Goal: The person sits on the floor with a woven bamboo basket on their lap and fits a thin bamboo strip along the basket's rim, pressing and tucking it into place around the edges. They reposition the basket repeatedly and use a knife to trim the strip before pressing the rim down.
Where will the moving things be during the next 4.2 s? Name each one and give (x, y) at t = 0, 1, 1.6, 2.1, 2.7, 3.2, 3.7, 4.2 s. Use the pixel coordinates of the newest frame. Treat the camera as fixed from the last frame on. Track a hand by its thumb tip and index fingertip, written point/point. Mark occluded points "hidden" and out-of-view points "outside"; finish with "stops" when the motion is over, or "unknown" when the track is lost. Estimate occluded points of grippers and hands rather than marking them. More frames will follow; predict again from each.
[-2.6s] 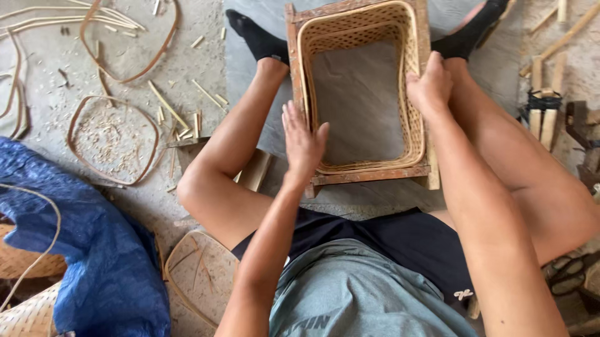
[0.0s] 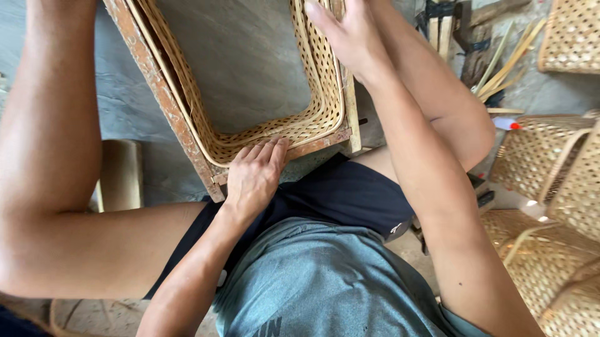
woven bamboo basket in wooden frame: (246, 61) (263, 39) (258, 11) (248, 4) (251, 16) (257, 20) (264, 20) (270, 18)
left hand: (283, 158)/(283, 138) (287, 150)/(284, 132) (306, 131)/(303, 128) (310, 29)/(302, 27) outside outside outside outside

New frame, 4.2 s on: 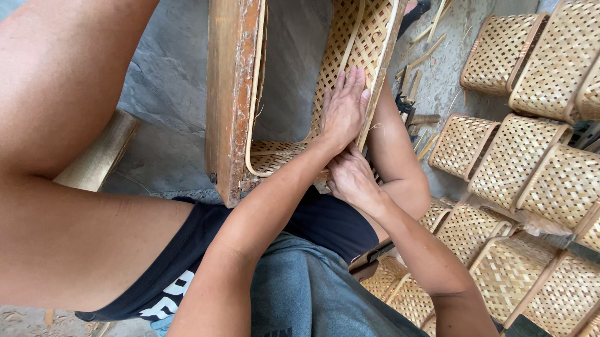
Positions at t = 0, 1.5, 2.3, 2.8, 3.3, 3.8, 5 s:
left hand: (368, 93)/(359, 69) (366, 62)/(357, 71) (367, 68)/(363, 76) (373, 57)/(367, 75) (376, 52)/(372, 71) (380, 42)/(376, 58) (372, 64)/(360, 63)

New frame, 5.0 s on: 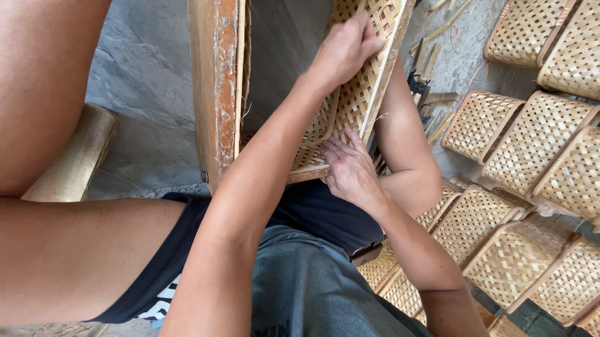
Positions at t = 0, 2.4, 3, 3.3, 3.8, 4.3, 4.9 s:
woven bamboo basket in wooden frame: (300, 61) (283, 28) (306, 81) stops
thin bamboo rim hoop: hidden outside (341, 96) (375, 61) (386, 58) (390, 60) (393, 33)
left hand: (381, 39)/(367, 37) outside (247, 228)/(271, 206) (256, 142)/(278, 132) (310, 160)/(320, 153) (303, 157)/(314, 151) (318, 157)/(332, 151)
right hand: (334, 173)/(323, 148) (332, 84)/(358, 57) (410, 127)/(387, 101) (378, 149)/(372, 129) (385, 151)/(368, 132) (373, 151)/(364, 138) (371, 134)/(358, 134)

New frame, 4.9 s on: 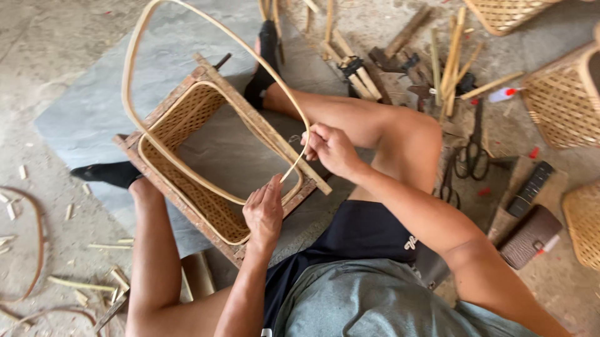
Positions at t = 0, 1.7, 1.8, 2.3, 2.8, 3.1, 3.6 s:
woven bamboo basket in wooden frame: (221, 161) (234, 170) (231, 167) (236, 163) (236, 164) (233, 159) (226, 156)
thin bamboo rim hoop: (216, 98) (225, 167) (225, 164) (236, 157) (239, 155) (236, 150) (218, 147)
wooden clamp with black rubber binding: (352, 67) hidden hidden (326, 131) (296, 205) (291, 206) (283, 196)
left hand: (278, 184)/(276, 173) (265, 228)/(270, 210) (266, 223)/(269, 208) (282, 214)/(271, 205) (274, 206)/(270, 206) (273, 208)/(270, 203) (279, 210)/(266, 199)

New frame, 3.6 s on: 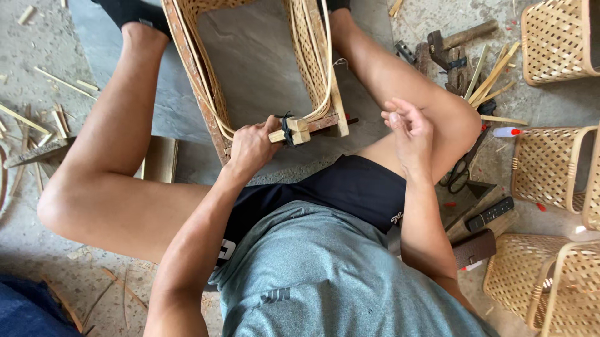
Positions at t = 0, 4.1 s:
woven bamboo basket in wooden frame: (258, 61) (252, 74)
thin bamboo rim hoop: (253, 47) (245, 77)
left hand: (280, 144)/(274, 127) (198, 38)/(201, 40)
right hand: (394, 113)/(395, 99) (277, 17)/(285, 1)

